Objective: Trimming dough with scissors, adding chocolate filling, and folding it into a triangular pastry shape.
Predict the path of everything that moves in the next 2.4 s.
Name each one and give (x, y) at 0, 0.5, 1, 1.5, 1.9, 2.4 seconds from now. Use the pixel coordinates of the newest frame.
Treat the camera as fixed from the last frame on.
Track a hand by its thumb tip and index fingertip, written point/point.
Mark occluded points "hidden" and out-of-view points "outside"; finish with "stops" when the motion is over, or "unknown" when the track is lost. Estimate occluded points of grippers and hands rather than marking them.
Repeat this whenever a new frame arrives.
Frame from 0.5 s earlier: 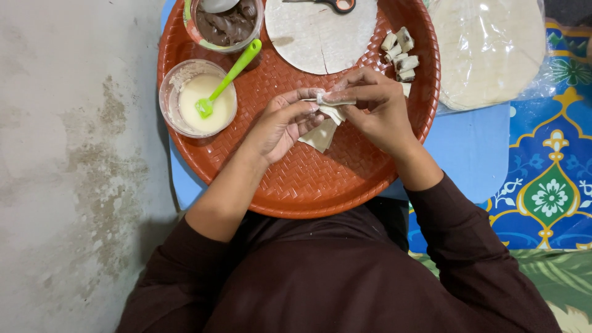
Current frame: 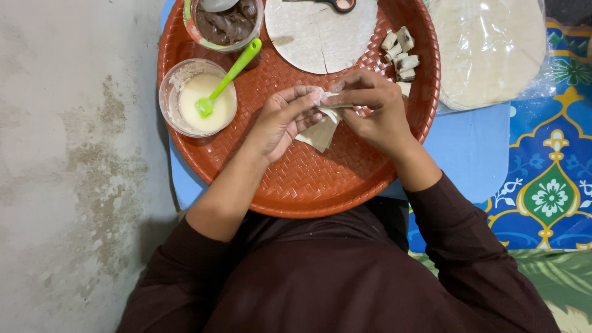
folded white pastry wrapper strip: (328, 104) (333, 103) (331, 101) (333, 97) (320, 93) (324, 99)
left hand: (313, 96)/(318, 92) (323, 106)/(321, 88) (323, 99)/(317, 83) (319, 95)/(314, 79) (311, 98)/(303, 74) (321, 103)/(318, 86)
right hand: (338, 104)/(328, 101) (340, 93)/(334, 68) (329, 102)/(333, 88) (334, 92)/(338, 79) (326, 100)/(325, 107) (326, 101)/(331, 92)

